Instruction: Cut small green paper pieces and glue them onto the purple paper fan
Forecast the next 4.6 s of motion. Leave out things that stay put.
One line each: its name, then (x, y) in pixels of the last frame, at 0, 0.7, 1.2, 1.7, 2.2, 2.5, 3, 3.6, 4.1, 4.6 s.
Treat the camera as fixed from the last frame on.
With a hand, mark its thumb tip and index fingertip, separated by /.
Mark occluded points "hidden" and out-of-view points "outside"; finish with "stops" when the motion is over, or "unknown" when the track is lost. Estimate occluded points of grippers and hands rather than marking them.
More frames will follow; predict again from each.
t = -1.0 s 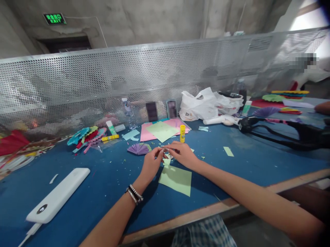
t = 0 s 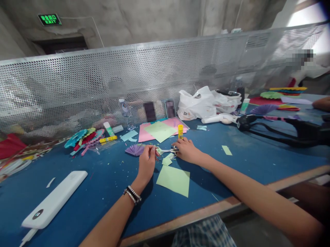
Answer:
small white-handled scissors: (170, 150) (162, 154) (162, 154) (162, 154) (163, 154) (164, 151) (170, 154) (169, 155) (168, 158) (166, 166)
right hand: (179, 152)/(173, 146) (167, 161)/(166, 158) (167, 162)/(169, 161) (170, 160)/(170, 161) (170, 161)/(170, 161) (170, 156)/(168, 156) (175, 158)/(167, 145) (173, 154)/(164, 150) (174, 159)/(161, 153) (172, 151)/(165, 147)

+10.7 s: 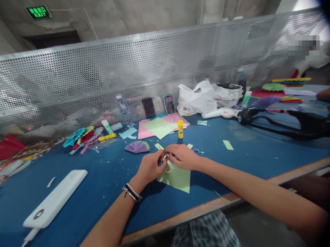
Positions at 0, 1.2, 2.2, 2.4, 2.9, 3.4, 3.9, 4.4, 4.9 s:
left hand: (165, 159)/(161, 163) (167, 152)/(168, 162) (166, 154)/(167, 163) (166, 154)/(166, 164) (164, 151)/(165, 160) (165, 149)/(167, 148) (165, 150)/(168, 151) (164, 148)/(169, 150) (167, 152)/(168, 150)
right hand: (169, 156)/(166, 156) (171, 152)/(172, 157) (171, 154)/(170, 157) (170, 154)/(170, 156) (169, 152)/(168, 153) (168, 151)/(167, 153) (167, 152)/(167, 152) (168, 150)/(169, 150) (167, 147)/(168, 148)

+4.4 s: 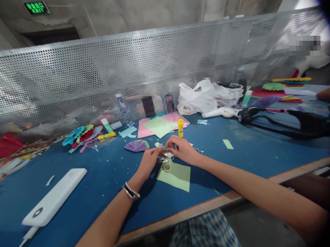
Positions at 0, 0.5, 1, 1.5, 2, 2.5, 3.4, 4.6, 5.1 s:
right hand: (168, 149)/(169, 148) (167, 146)/(168, 147) (169, 138)/(169, 144) (169, 138)/(169, 144) (169, 138)/(169, 145) (166, 148)/(168, 146) (166, 149)/(167, 146) (171, 150)/(164, 146) (171, 151)/(164, 146)

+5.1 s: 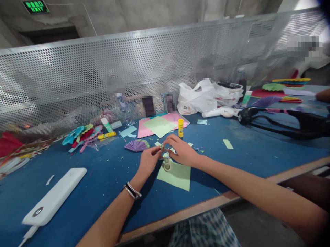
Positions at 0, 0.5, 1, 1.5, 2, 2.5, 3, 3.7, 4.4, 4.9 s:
left hand: (164, 150)/(165, 148) (161, 149)/(163, 147) (157, 151)/(159, 146) (158, 150)/(159, 146) (160, 145)/(163, 143) (162, 147)/(163, 144) stops
right hand: (172, 150)/(164, 146) (169, 148)/(166, 144) (167, 147)/(168, 143) stops

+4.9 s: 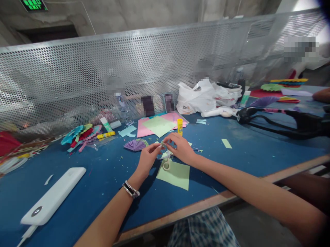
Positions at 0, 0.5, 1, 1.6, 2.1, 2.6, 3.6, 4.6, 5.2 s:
right hand: (166, 144)/(165, 144) (167, 144)/(163, 143) (168, 144)/(164, 142) (167, 145)/(164, 143) (168, 145)/(165, 144) (168, 145)/(165, 145) (167, 147)/(162, 145) (165, 146)/(164, 145) (178, 129)/(182, 124)

